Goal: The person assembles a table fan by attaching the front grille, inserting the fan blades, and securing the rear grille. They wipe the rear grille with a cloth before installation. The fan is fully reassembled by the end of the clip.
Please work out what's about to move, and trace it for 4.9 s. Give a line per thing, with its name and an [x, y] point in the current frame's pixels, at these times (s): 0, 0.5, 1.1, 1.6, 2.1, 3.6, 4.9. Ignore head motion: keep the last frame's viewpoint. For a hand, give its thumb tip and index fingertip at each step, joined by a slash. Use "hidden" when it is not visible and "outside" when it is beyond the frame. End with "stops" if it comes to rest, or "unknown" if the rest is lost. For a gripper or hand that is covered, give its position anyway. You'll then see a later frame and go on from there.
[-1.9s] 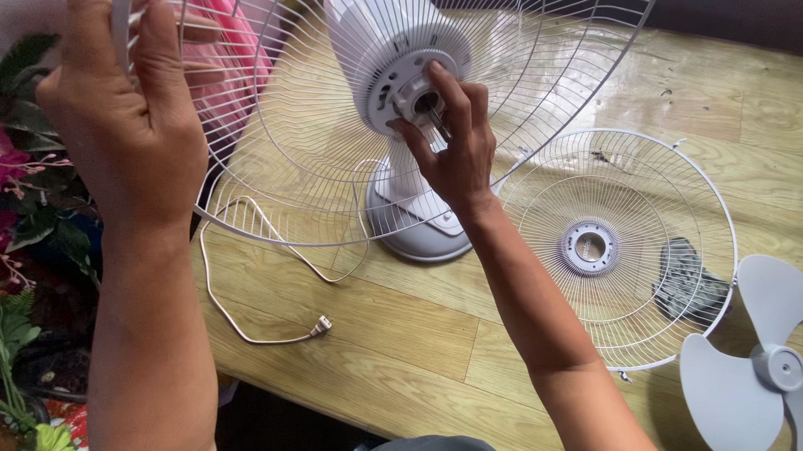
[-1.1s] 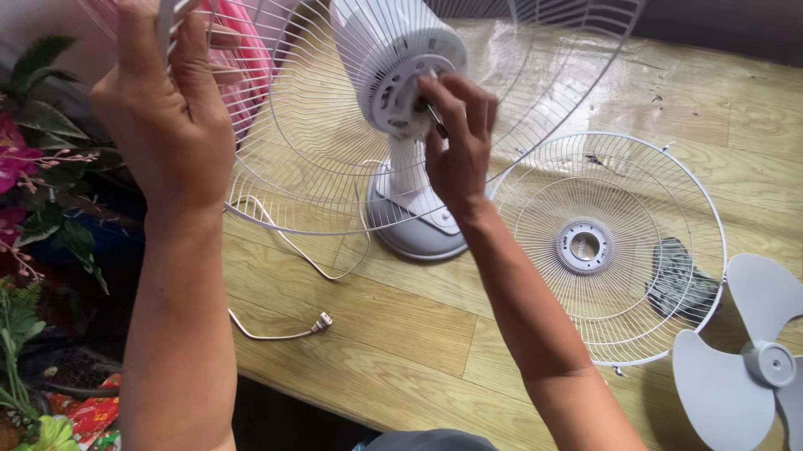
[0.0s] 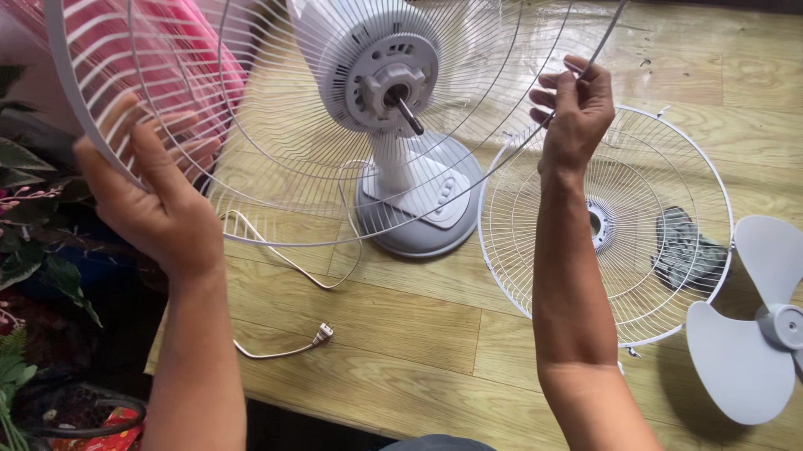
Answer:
white wire fan grille with handle: [358, 75] [350, 77] [363, 94] [356, 92] [354, 86] [346, 79] [353, 73]
left hand: [140, 132]/[140, 113] [169, 176]/[152, 152] [114, 96]/[120, 85] [99, 3]/[138, 28] outside/[159, 41] [95, 55]/[103, 34] [99, 27]/[99, 11]
right hand: [566, 74]/[566, 62] [573, 59]/[619, 33] [432, 128]/[419, 90] [400, 124]/[380, 86] [361, 122]/[402, 71] [366, 125]/[411, 73] [374, 124]/[408, 76]

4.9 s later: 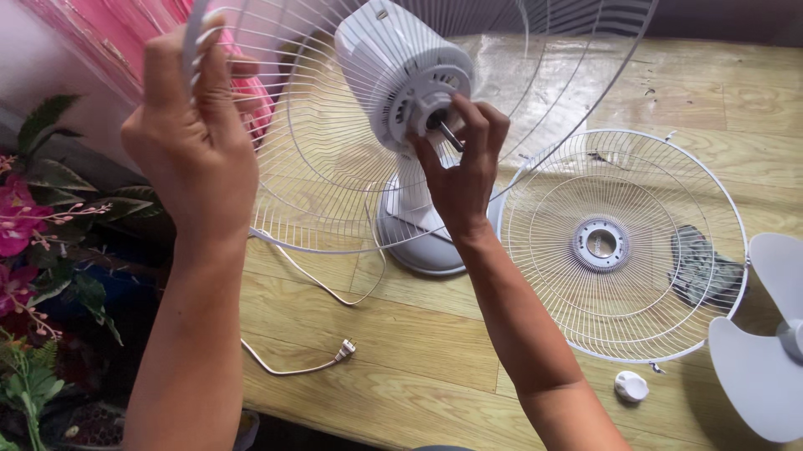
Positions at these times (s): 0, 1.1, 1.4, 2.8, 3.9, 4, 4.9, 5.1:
white wire fan grille with handle: [420, 90] [421, 92] [426, 92] [430, 89] [414, 111] [414, 108] [406, 105] [405, 107]
white plastic lock nut ring: [434, 114] [430, 115] [432, 118] [428, 120] [419, 140] stops
left hand: [214, 44]/[215, 30] [216, 63]/[223, 44] [217, 63]/[221, 59] [246, 69]/[209, 40] [239, 90]/[198, 65] [241, 87]/[201, 65] [232, 85]/[190, 57] [233, 88]/[189, 54]
right hand: [413, 141]/[452, 98] [410, 145]/[451, 95] [409, 145]/[460, 104] [428, 175]/[469, 165] [414, 146]/[445, 112] [404, 164]/[410, 150] [419, 107]/[425, 124] [415, 135]/[442, 114]

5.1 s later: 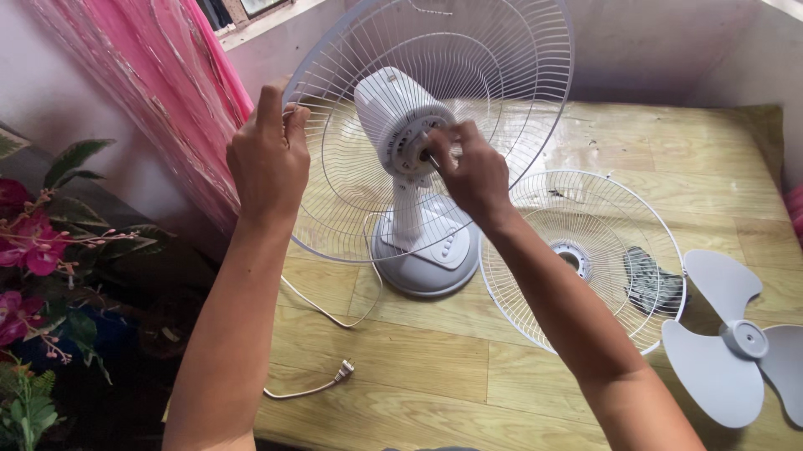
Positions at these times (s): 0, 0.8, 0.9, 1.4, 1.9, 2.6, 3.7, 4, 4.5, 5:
white wire fan grille with handle: [423, 123] [429, 127] [429, 126] [428, 128] [428, 126] [429, 126] [422, 125] [421, 132] [384, 157] [384, 157]
grey three-blade fan propeller: [745, 340] [745, 340] [745, 340] [745, 340] [745, 340] [745, 340] [745, 340] [745, 340] [745, 340] [761, 335]
left hand: [304, 107]/[283, 82] [306, 109]/[286, 94] [305, 110]/[285, 95] [307, 111]/[287, 98] [307, 108]/[288, 91] [307, 109]/[289, 92] [290, 181]/[285, 175] [296, 185]/[246, 171] [549, 314]/[563, 300] [653, 320]/[666, 310]
right hand: [423, 151]/[442, 137] [417, 147]/[433, 144] [443, 130]/[443, 145] [411, 153]/[428, 143] [411, 167]/[417, 150] [421, 141]/[440, 142] [558, 108]/[551, 108] [558, 120]/[561, 114] [643, 294]/[646, 291] [730, 328]/[762, 319]

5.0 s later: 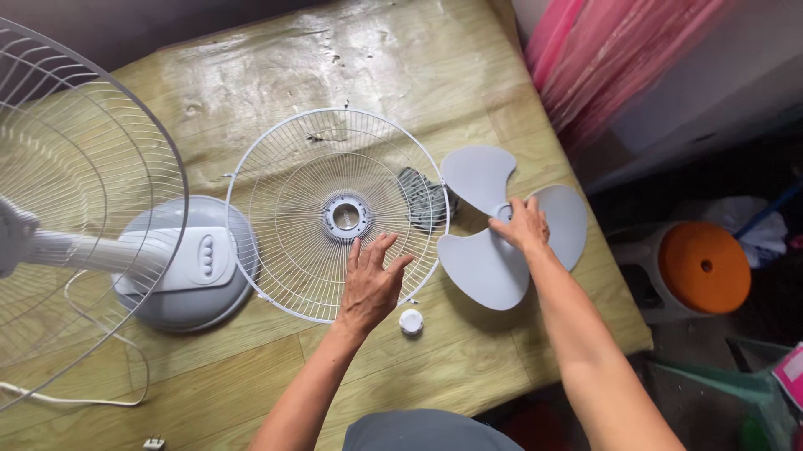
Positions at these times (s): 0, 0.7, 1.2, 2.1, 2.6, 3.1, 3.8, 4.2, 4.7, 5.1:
white wire fan grille with handle: [63, 200] [63, 200] [63, 200] outside [4, 186] [36, 190] outside stops
grey three-blade fan propeller: [509, 218] [419, 200] [212, 237] [52, 232] [86, 215] [2, 225] outside stops
small white blade cap knob: [410, 322] [410, 322] [410, 322] [410, 322] [410, 322] [410, 322] [410, 322] [410, 322] [376, 332] [217, 228]
left hand: [403, 269]/[409, 254] [416, 243]/[406, 207] [142, 299]/[119, 275] unknown
right hand: [490, 220]/[511, 198] [452, 170]/[424, 169] [232, 258]/[218, 214] [54, 288]/[38, 245] [76, 276]/[65, 237] outside [104, 310]/[35, 269] [412, 307]/[412, 297] [387, 346]/[381, 326] [222, 249]/[208, 210]

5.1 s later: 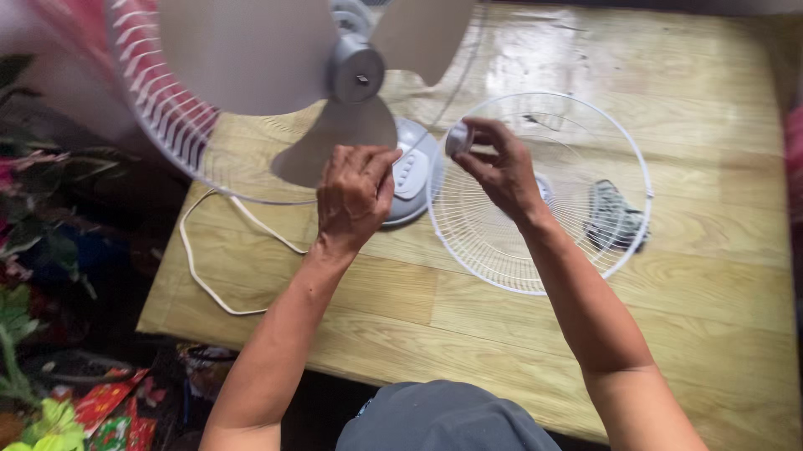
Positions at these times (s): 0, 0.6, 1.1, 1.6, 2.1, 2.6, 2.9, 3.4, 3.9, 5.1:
grey three-blade fan propeller: [356, 71] [354, 58] [347, 59] [350, 56] [349, 58] [348, 56] [346, 54] stops
small white blade cap knob: [458, 139] [353, 69] [350, 74] [360, 69] [352, 71] [340, 69] [340, 67] [356, 63] [345, 64] [349, 61]
left hand: [389, 176]/[396, 153] [346, 132]/[318, 66] [354, 99]/[311, 60] [361, 105]/[318, 60] [365, 107]/[320, 57] [360, 108]/[321, 55] [359, 106]/[322, 54] [357, 107]/[330, 48] [352, 105]/[336, 35] [337, 89]/[344, 39]
right hand: [454, 157]/[462, 122] [349, 93]/[358, 54] [361, 66]/[379, 81] [358, 87]/[392, 58] [344, 90]/[372, 56] [336, 101]/[350, 55] [338, 87]/[355, 49] [361, 73]/[386, 57] [344, 84]/[366, 49] [353, 80]/[386, 53]

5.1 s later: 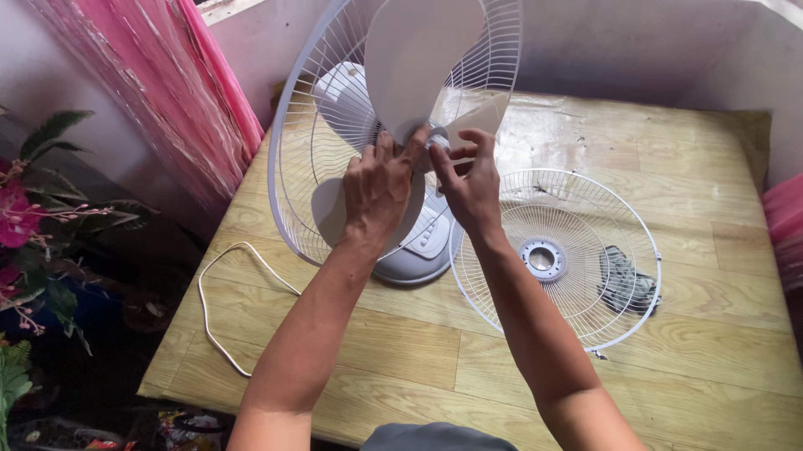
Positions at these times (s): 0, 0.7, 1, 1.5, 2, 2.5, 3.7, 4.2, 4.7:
white wire fan grille with clips: [542, 259] [542, 259] [542, 259] [527, 260] [613, 208] [619, 253] [612, 247] [626, 225] [660, 234]
grey-green cloth: [625, 282] [625, 282] [625, 282] [625, 282] [623, 274] [775, 136] [721, 145] [766, 195] [743, 179]
left hand: [409, 165]/[426, 127] [405, 169]/[425, 134] [434, 210]/[420, 165] [541, 355]/[566, 321] [590, 221]/[614, 210] [647, 213]/[638, 214] [617, 195]/[619, 169] [526, 221]/[538, 214] [658, 221]/[638, 184]
right hand: [432, 158]/[458, 139] [425, 176]/[426, 152] [448, 228]/[455, 186] [611, 287]/[643, 276] [609, 297]/[616, 284] [690, 196]/[699, 157] [650, 172]/[651, 160] [789, 148]/[756, 153] [712, 123]/[712, 152]

